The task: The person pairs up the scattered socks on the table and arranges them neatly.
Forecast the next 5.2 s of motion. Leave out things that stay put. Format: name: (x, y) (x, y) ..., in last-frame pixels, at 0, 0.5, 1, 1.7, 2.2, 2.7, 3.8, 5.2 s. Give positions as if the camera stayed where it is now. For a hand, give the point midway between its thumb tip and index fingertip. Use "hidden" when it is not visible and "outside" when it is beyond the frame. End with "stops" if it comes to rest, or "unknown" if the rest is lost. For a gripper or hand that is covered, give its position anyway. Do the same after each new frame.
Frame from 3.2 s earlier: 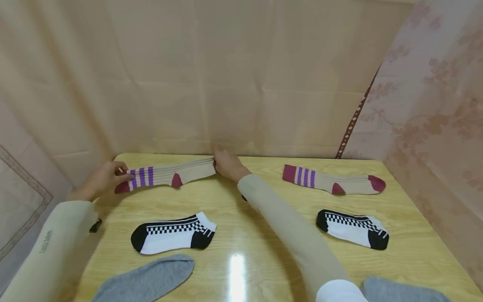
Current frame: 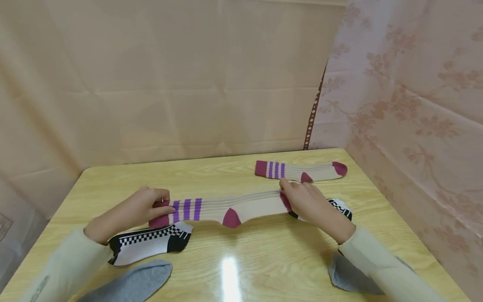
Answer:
beige sock with purple stripes: (229, 208) (239, 230) (246, 250) (249, 265) (251, 277) stops
left hand: (171, 210) (177, 231) (186, 249) (190, 269) (196, 281) (197, 283) (222, 208) (247, 181)
right hand: (286, 191) (295, 209) (303, 228) (305, 241) (304, 252) (306, 251) (332, 207) (342, 182)

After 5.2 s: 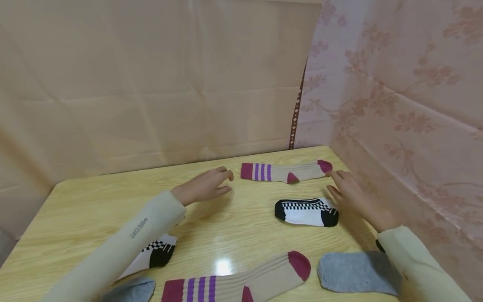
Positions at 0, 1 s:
left hand: (232, 185) (252, 175)
right hand: (327, 180) (324, 168)

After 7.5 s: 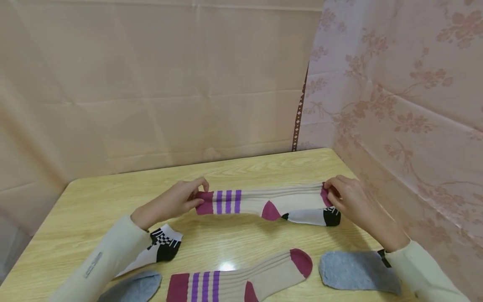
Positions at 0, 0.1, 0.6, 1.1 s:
beige sock with purple stripes: (267, 201) (266, 202) (263, 209) (257, 224)
left hand: (207, 197) (205, 198) (199, 207) (192, 224)
right hand: (328, 189) (328, 190) (324, 195) (318, 207)

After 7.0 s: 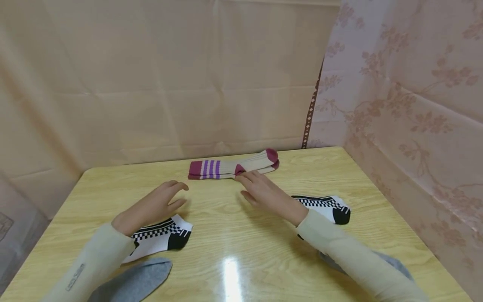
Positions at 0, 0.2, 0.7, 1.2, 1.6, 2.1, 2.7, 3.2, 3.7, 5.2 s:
black and white checkered ankle sock: (153, 240) (153, 240) (153, 240) (153, 240) (153, 240) (147, 241) (151, 240) (158, 233) (167, 230) (226, 241)
left hand: (188, 195) (180, 200) (162, 217) (140, 233) (117, 238) (117, 244) (121, 244) (126, 241) (135, 240) (190, 247)
right hand: (239, 185) (232, 188) (215, 199) (195, 214) (182, 223) (182, 224) (187, 230) (194, 223) (203, 220) (262, 234)

